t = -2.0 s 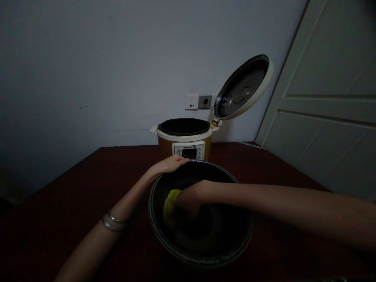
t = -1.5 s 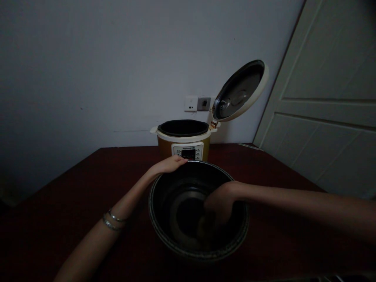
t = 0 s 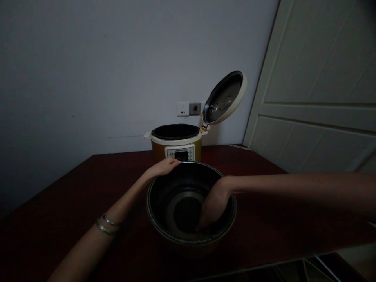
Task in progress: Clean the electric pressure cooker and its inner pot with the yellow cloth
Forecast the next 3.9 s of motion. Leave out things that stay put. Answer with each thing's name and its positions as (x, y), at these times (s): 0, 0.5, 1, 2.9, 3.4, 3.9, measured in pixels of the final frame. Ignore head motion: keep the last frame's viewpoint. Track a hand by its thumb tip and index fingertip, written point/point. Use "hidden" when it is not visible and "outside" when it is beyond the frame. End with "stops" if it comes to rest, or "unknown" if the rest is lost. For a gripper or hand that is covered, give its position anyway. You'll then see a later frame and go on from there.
yellow cloth: (203, 231) (189, 231) (212, 225) hidden (162, 212) (159, 196)
left hand: (181, 163)/(177, 171) (182, 162)/(177, 170) (176, 160)/(172, 165) (188, 250)/(187, 229) (156, 167)/(163, 169) unknown
right hand: (199, 231)/(198, 228) (175, 214)/(184, 232) (193, 218)/(217, 226) unknown

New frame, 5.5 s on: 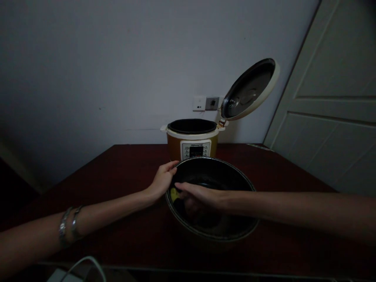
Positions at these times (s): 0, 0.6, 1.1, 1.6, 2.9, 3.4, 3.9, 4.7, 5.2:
yellow cloth: (176, 197) (213, 171) (176, 198) (245, 206) (184, 211) (218, 215) (181, 203) (204, 171) (179, 198)
right hand: (176, 183)/(174, 206) (220, 190)/(226, 188) (176, 193)/(176, 215) (216, 193)/(239, 201) (205, 221)/(186, 224) (220, 213)/(216, 212) (176, 187)/(180, 209) (214, 187)/(211, 185) (178, 198)/(177, 204)

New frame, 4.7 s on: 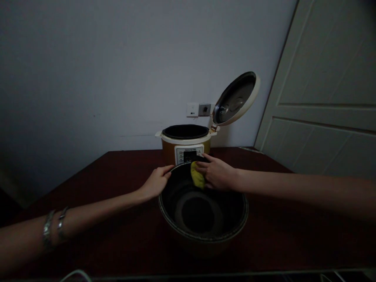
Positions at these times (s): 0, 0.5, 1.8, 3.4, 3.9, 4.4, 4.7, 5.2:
yellow cloth: (197, 174) (173, 201) (165, 187) hidden (180, 201) (178, 197) (202, 193) (226, 221)
left hand: (174, 173)/(179, 166) (172, 172)/(177, 166) (210, 247)/(222, 238) (207, 252)/(222, 235) (208, 249)/(223, 234) (209, 250)/(223, 234) (209, 252)/(223, 234) (194, 195)/(198, 179)
right hand: (207, 190)/(205, 188) (173, 201)/(171, 207) (177, 206)/(167, 199) unknown

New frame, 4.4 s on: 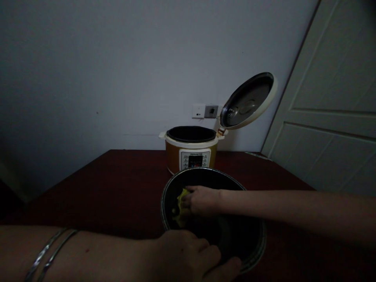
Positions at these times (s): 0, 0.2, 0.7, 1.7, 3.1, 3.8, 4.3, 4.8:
yellow cloth: (182, 206) (208, 202) (236, 239) (171, 212) (247, 227) (180, 222) (229, 194) (203, 182)
left hand: (221, 281)/(238, 263) outside/(239, 264) (206, 215)/(209, 194) (185, 172)/(191, 171) stops
right hand: (194, 220)/(189, 218) (215, 215)/(216, 210) (213, 245)/(224, 248) (173, 205)/(166, 214) (222, 247)/(227, 245) (177, 213)/(178, 225) (235, 202)/(238, 201) (215, 194)/(216, 193)

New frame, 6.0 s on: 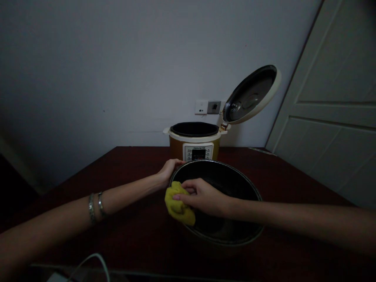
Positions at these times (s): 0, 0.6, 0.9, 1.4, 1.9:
yellow cloth: (178, 204) (171, 179) (181, 169) (219, 178) (184, 209)
left hand: (182, 162)/(186, 163) (213, 252)/(215, 228) (222, 275)/(216, 229) (206, 208)/(211, 210) (190, 158)/(194, 165)
right hand: (172, 200)/(172, 199) (171, 182)/(174, 173) (182, 163)/(184, 158) (225, 192)/(222, 190) (196, 225)/(195, 230)

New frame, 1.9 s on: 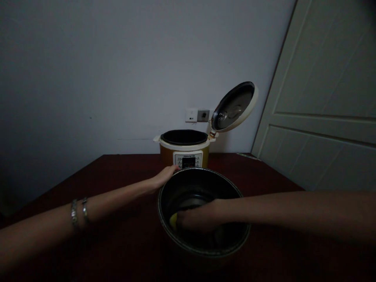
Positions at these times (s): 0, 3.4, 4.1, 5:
yellow cloth: (175, 222) (182, 185) (167, 203) (197, 190)
right hand: (187, 239)/(186, 245) (196, 187)/(195, 193) (165, 206)/(158, 213) (206, 191)/(203, 196)

